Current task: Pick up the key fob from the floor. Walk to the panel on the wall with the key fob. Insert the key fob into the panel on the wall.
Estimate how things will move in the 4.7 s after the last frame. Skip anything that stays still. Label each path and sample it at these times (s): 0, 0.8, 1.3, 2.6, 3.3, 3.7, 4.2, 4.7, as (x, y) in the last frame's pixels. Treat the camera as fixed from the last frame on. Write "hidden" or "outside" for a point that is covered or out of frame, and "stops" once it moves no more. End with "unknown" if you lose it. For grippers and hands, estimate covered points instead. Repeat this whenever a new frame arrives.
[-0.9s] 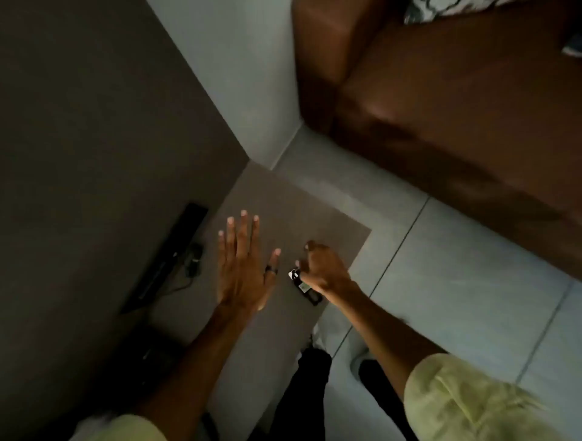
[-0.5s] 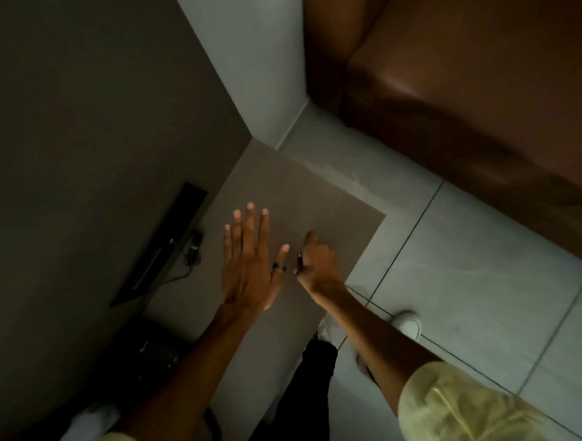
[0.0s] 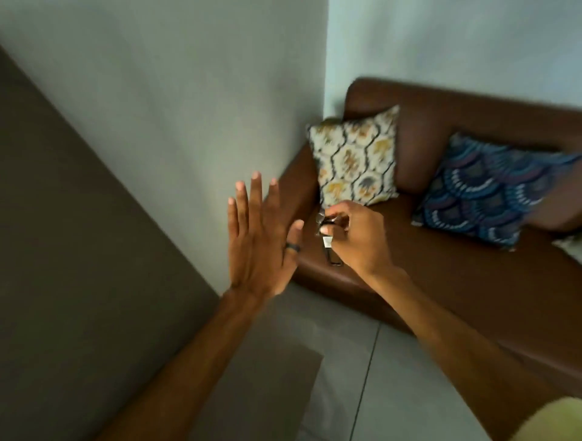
black key fob with QR sticker and key: (330, 244) hidden hidden hidden outside outside outside outside

